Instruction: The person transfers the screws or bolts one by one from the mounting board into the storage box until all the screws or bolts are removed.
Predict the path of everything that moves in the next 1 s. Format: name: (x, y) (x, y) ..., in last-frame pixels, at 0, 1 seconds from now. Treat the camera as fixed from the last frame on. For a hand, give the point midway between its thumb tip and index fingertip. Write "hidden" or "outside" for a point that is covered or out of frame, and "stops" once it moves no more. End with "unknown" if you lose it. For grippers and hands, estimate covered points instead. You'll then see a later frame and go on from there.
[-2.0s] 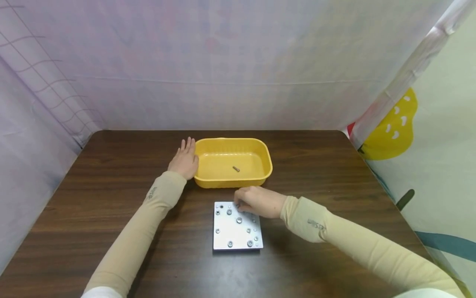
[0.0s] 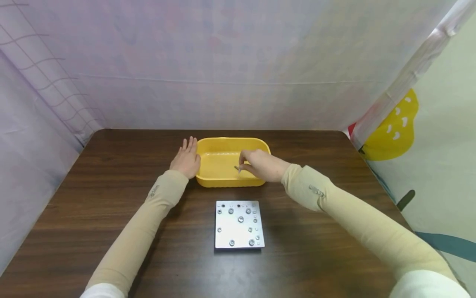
thin metal screw: (239, 171) (239, 156)
right hand: (247, 167) (245, 151)

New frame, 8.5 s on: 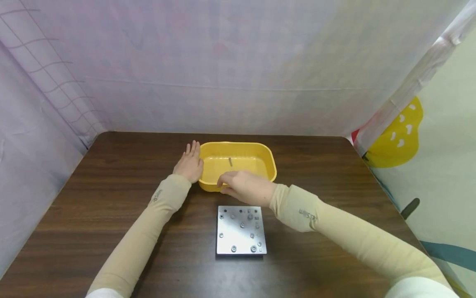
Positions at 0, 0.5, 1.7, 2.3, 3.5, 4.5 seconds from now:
small metal screw: (222, 217) (221, 215) (221, 216) (221, 214) (239, 162) (242, 156)
right hand: (227, 189) (226, 213) (227, 214) (227, 211) (246, 159) (249, 155)

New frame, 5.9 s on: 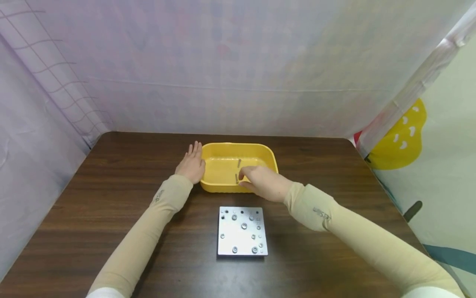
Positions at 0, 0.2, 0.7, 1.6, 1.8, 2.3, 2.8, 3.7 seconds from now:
thick metal bolt: (244, 226) (244, 226) (244, 225) (244, 225) (244, 225) (244, 223) (243, 214) (245, 174)
right hand: (247, 182) (247, 193) (246, 215) (250, 222) (250, 223) (249, 217) (249, 207) (253, 171)

